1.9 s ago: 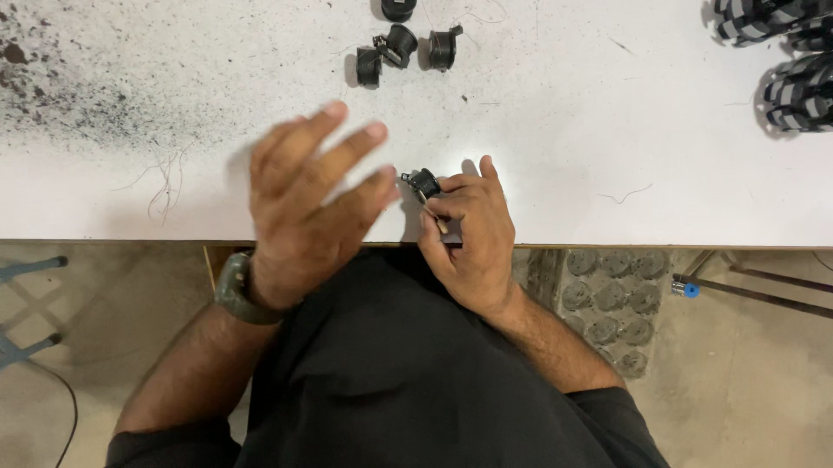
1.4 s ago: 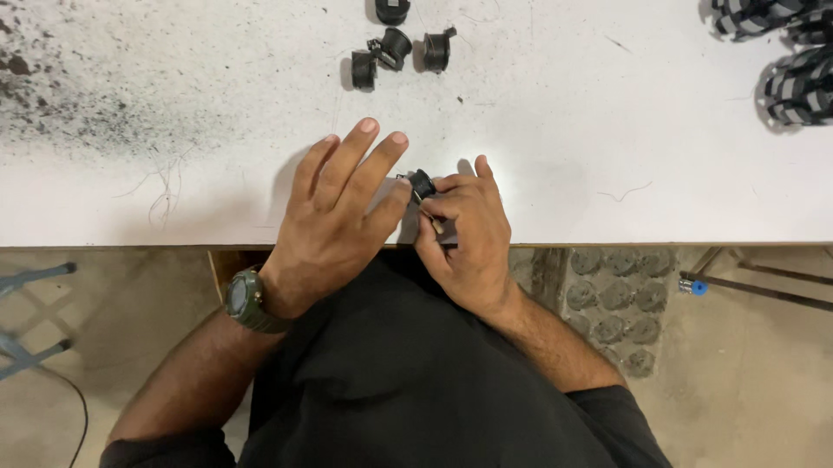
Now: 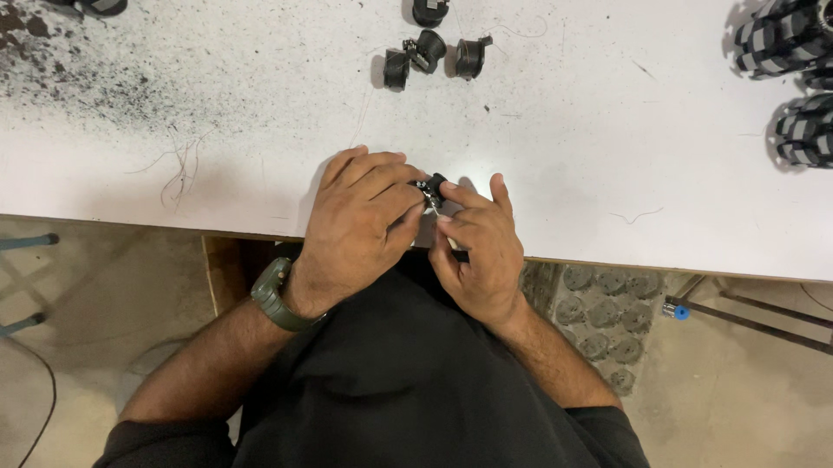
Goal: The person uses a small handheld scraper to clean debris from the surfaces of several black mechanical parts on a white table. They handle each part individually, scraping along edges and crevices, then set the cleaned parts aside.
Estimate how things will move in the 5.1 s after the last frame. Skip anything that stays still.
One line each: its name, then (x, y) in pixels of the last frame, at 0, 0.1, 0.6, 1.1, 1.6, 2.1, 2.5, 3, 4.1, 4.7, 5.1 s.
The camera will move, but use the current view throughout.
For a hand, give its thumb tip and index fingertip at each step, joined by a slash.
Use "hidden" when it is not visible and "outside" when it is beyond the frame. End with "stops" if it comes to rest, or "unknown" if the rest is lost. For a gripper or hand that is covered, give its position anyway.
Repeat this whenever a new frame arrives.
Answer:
small cream-handled scraper: (440, 218) (443, 218) (481, 190) (456, 172) (453, 174) (445, 178) (449, 178) (454, 234) (523, 172) (437, 165) (445, 180)
small black spool-shaped part: (433, 190) (435, 191) (436, 189) (437, 197) (434, 200) (428, 207) (430, 206) (446, 202) (516, 144) stops
small black spool-shaped part: (396, 69) (396, 69) (396, 69) (396, 69) (396, 69) (396, 69) (396, 69) (396, 69) (396, 69) (406, 191) (411, 196)
left hand: (419, 207)/(419, 199) (419, 207)/(420, 198) (412, 203)/(414, 165) (413, 206)/(415, 193) (406, 211)/(408, 208) (413, 213)/(409, 214) (403, 209)/(398, 207) (420, 217)/(417, 212) (416, 90)/(364, 67) (392, 210)/(404, 166) (429, 210)/(409, 169)
right hand: (440, 226)/(443, 225) (440, 222)/(443, 223) (461, 217)/(462, 195) (427, 216)/(441, 183) (422, 218)/(440, 189) (420, 224)/(435, 191) (419, 224)/(434, 191) (448, 234)/(457, 225) (514, 180)/(512, 163) (410, 215)/(423, 173) (424, 215)/(434, 191)

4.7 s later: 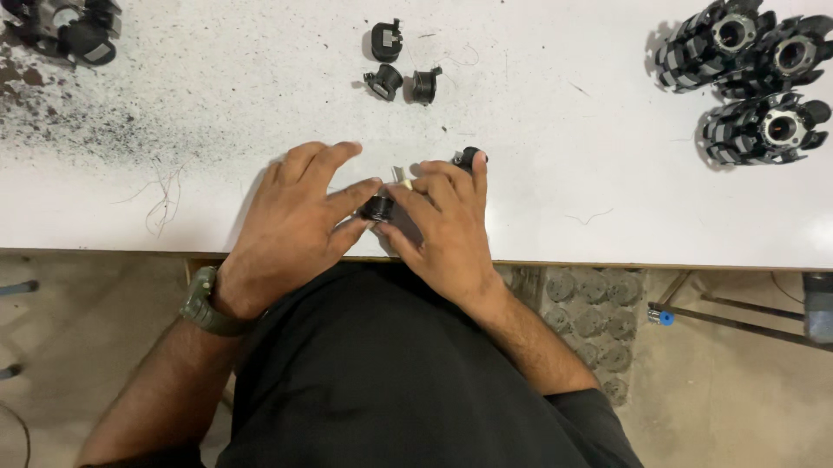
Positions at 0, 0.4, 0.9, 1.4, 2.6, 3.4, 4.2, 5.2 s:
small cream-handled scraper: (405, 183) (414, 196) (420, 200) (407, 244) (396, 237) (427, 224) (414, 207) (428, 233)
small black spool-shaped part: (376, 207) (382, 211) (387, 212) (388, 213) (390, 215) (392, 210) (395, 227) (404, 226)
left hand: (365, 226)/(374, 185) (399, 224)/(380, 189) (369, 238)/(366, 229) (373, 232)/(368, 228) (374, 228)/(374, 224) (348, 217)/(358, 189) (369, 238)/(372, 228) (380, 237)/(372, 233)
right hand: (384, 231)/(392, 191) (397, 230)/(404, 207) (396, 236)/(410, 213) (399, 243)/(404, 231) (401, 244)/(400, 244) (419, 238)/(412, 230) (391, 248)/(403, 220) (412, 249)/(417, 239)

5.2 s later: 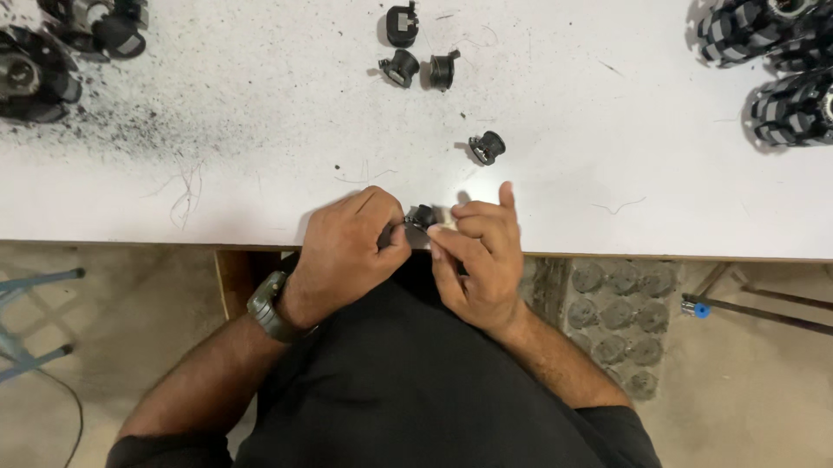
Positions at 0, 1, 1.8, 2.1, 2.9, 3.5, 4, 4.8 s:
small cream-handled scraper: (446, 224) (492, 171) (481, 175) (490, 176) (499, 177) (492, 176) (457, 160) (452, 221)
small black spool-shaped part: (422, 217) (498, 162) stops
small black spool-shaped part: (441, 70) (447, 69) hidden hidden hidden (417, 169) (432, 187) (430, 188)
left hand: (398, 228)/(390, 224) (468, 100)/(421, 73) (423, 280)/(438, 247) (343, 271)/(330, 263) (349, 204)/(339, 185) (407, 184)/(416, 147) (425, 202)/(436, 174) (418, 222)/(408, 194)
right hand: (430, 240)/(435, 229) (495, 188)/(490, 174) (465, 200)/(466, 182) (476, 201)/(474, 190) (488, 203)/(483, 191) (473, 201)/(474, 187) (431, 206)/(448, 171) (448, 224)/(461, 207)

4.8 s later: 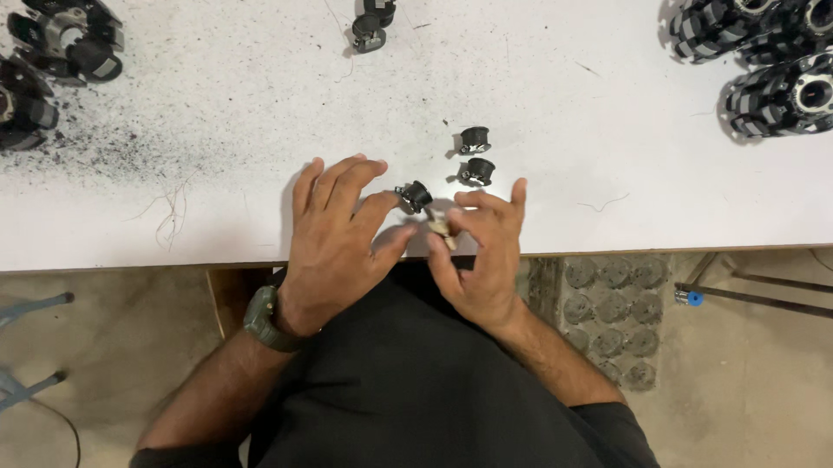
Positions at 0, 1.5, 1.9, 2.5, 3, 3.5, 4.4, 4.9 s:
small cream-handled scraper: (440, 226) (417, 220) (421, 223) (415, 211) (449, 174) (436, 173) (421, 187) (438, 221)
small black spool-shaped part: (415, 196) (414, 197) (410, 197) (411, 195) (415, 194) (411, 203) (404, 217) (410, 215)
left hand: (406, 229)/(394, 202) (398, 214)/(398, 206) (396, 216)/(395, 209) (394, 215)/(391, 202) (413, 193)/(404, 187) (389, 205)/(390, 198) (386, 216)/(386, 206) (388, 222)/(377, 220)
right hand: (436, 230)/(447, 212) (419, 230)/(422, 221) (422, 230)/(423, 226) (428, 222)/(418, 219) (415, 224)/(436, 192) (409, 223)/(424, 192) (398, 233)/(410, 202) (425, 237)/(428, 226)

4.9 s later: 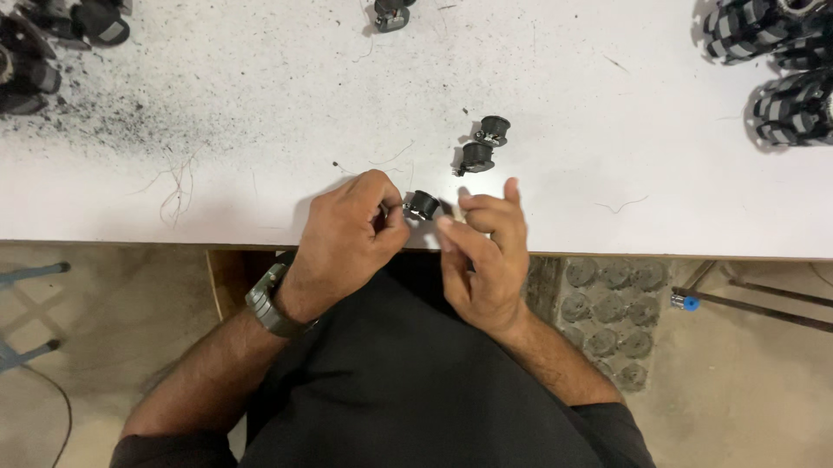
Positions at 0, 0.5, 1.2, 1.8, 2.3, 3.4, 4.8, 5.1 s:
small cream-handled scraper: (450, 213) (434, 242) (516, 149) (449, 189) (453, 193) (432, 244) (440, 185) (436, 188)
small black spool-shaped part: (422, 205) (423, 206) (517, 119) stops
small black spool-shaped part: (391, 14) (391, 14) (400, 21) (427, 207) (415, 205) (416, 208) (410, 203) (408, 207)
left hand: (398, 211)/(387, 209) (402, 214)/(392, 209) (401, 38)/(405, 2) (406, 222)/(415, 209) (396, 229)/(394, 210) (400, 221)/(394, 217) (394, 217)/(397, 195) (386, 213)/(388, 205)
right hand: (435, 228)/(440, 218) (423, 235)/(425, 228) (508, 163)/(503, 143) (421, 230)/(436, 202) (427, 229)/(438, 207) (421, 238)/(425, 233) (413, 225)/(428, 195) (409, 228)/(422, 201)

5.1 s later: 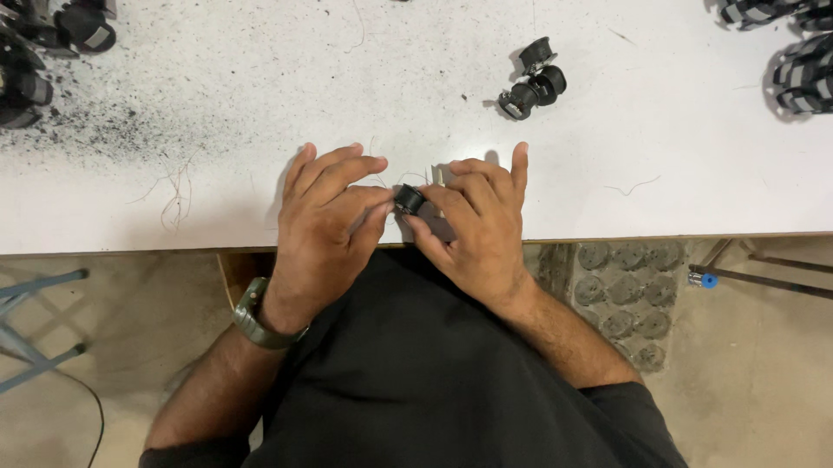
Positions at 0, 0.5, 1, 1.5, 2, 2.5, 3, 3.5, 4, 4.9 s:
small cream-handled scraper: (437, 178) (429, 182) (433, 180) (431, 183) (432, 185) (430, 185) (429, 186) (425, 187) (430, 185) (444, 239)
left hand: (387, 206)/(388, 199) (387, 193)/(382, 194) (377, 208)/(374, 205) (379, 206)/(375, 199) (375, 204)/(371, 209) (372, 203)/(372, 202) (368, 202)/(371, 205) (387, 205)/(386, 207) (372, 206)/(369, 198) (414, 227)/(415, 183)
right hand: (412, 220)/(424, 192) (403, 217)/(413, 200) (408, 223)/(417, 195) (405, 224)/(417, 198) (406, 227)/(419, 199) (403, 225)/(417, 200) (403, 227)/(414, 205) (403, 229)/(415, 210) (410, 229)/(421, 204) (439, 246)/(451, 228)

